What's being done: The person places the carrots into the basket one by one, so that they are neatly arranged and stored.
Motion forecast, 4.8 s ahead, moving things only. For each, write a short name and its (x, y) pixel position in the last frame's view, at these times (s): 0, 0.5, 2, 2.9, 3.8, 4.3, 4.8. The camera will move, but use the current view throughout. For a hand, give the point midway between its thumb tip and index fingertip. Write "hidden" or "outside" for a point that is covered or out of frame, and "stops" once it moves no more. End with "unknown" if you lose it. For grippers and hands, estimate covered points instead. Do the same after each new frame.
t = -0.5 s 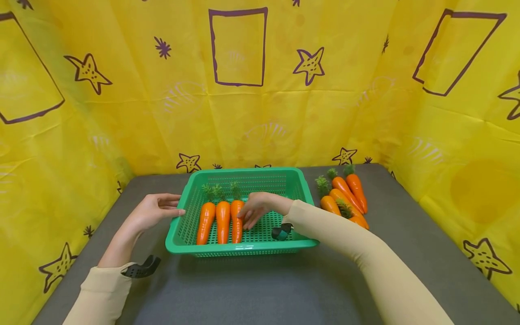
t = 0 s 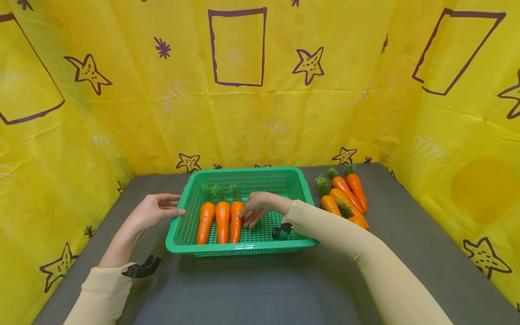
right hand: (236, 219) (238, 209) (296, 180) (339, 179) (361, 186) (362, 191) (361, 191)

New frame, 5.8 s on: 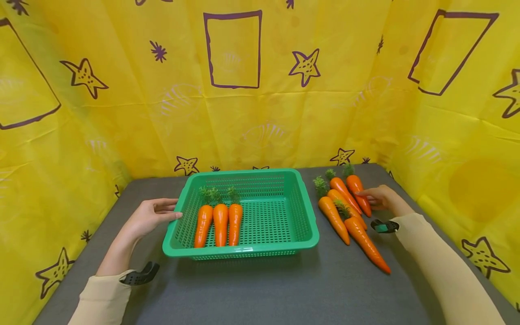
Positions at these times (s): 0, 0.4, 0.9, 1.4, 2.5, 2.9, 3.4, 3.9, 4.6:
orange toy carrot: (359, 193) (361, 192) (361, 189) (352, 186) (322, 185) (306, 182) (289, 184) (276, 191) (262, 202)
right hand: (362, 195) (365, 193) (360, 190) (351, 188) (319, 185) (304, 183) (286, 187) (272, 191) (257, 208)

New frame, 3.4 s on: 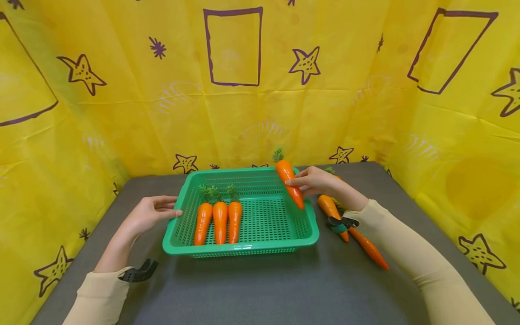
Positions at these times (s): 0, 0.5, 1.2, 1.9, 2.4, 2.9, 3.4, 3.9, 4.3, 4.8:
orange toy carrot: (290, 182) (277, 189) (263, 200) (257, 213) (255, 219) (250, 220) stops
right hand: (286, 185) (272, 190) (257, 206) (252, 215) (251, 221) (249, 222) (252, 215) (258, 204) (273, 196) (299, 187)

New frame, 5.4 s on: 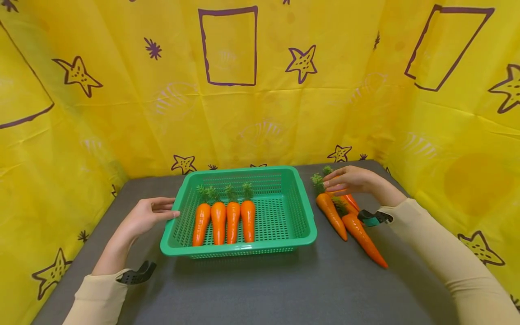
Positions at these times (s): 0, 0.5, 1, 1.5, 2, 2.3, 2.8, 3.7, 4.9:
orange toy carrot: (345, 195) (345, 195) (345, 195) (345, 195) (342, 190) (343, 190) (343, 190) (353, 188) (348, 185)
right hand: (323, 183) (340, 178) (347, 178) (341, 182) (341, 186) (341, 189) (346, 187) (351, 186) (343, 177)

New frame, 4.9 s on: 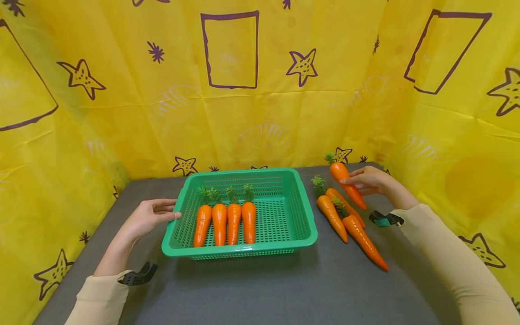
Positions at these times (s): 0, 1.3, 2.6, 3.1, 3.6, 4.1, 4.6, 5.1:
orange toy carrot: (347, 183) (320, 181) (285, 191) (273, 196) (264, 202) (261, 210) (262, 216) (265, 219)
right hand: (343, 179) (316, 177) (278, 190) (266, 196) (257, 204) (254, 208) (258, 212) (261, 210)

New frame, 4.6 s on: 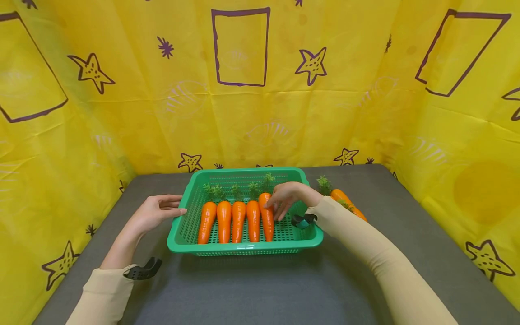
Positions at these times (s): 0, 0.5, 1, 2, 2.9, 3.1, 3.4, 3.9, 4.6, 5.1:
right hand: (263, 210) (266, 209) (268, 204) (291, 184) (330, 186) (336, 186) (345, 187) (348, 193) (346, 201) (345, 203)

